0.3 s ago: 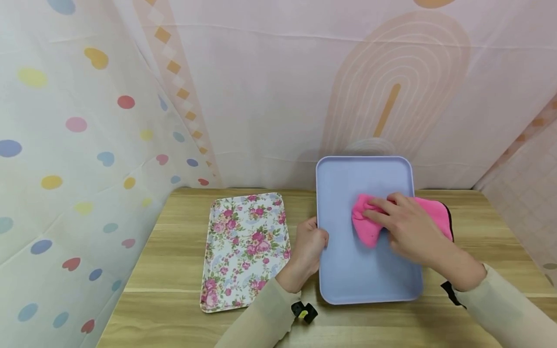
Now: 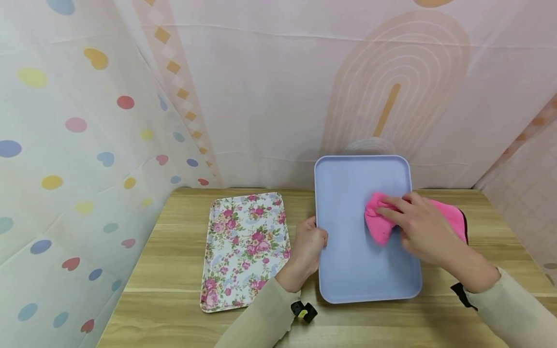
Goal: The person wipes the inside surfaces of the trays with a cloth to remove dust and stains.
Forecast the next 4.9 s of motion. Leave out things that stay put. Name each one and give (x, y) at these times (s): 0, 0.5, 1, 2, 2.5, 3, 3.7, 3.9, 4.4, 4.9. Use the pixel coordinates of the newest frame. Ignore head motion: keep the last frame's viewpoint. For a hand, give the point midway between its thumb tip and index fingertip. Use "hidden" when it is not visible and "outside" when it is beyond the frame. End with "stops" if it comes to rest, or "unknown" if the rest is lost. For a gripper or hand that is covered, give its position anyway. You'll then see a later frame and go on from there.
pink and black cloth: (415, 222) (427, 228) (425, 236) (397, 237) (382, 235) (371, 236) (377, 243) (384, 244) (406, 244) (429, 241)
right hand: (375, 215) (388, 215) (389, 222) (361, 226) (344, 225) (334, 227) (340, 244) (347, 245) (368, 242) (388, 238)

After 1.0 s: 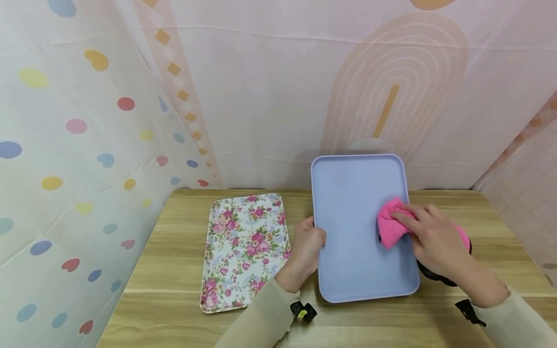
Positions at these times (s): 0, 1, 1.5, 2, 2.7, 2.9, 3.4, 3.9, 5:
pink and black cloth: (424, 237) (396, 237) (381, 235) (370, 236) (376, 244) (384, 244) (405, 244) (428, 242) (405, 247)
right hand: (388, 222) (360, 226) (344, 225) (334, 228) (340, 244) (347, 245) (368, 242) (387, 238) (367, 244)

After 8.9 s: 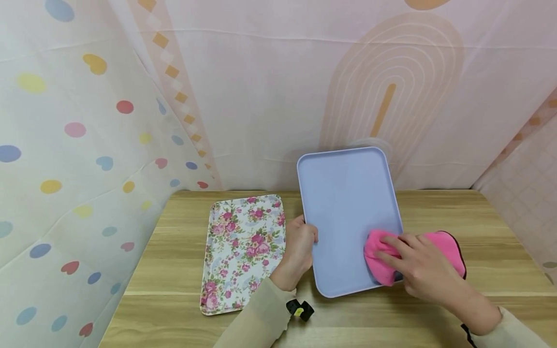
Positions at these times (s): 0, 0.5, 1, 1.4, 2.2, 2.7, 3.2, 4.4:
pink and black cloth: (414, 258) (387, 260) (366, 261) (364, 254) (362, 231) (357, 221) (354, 207) (368, 180)
right hand: (375, 256) (350, 261) (330, 262) (328, 254) (326, 231) (318, 219) (315, 204) (334, 168)

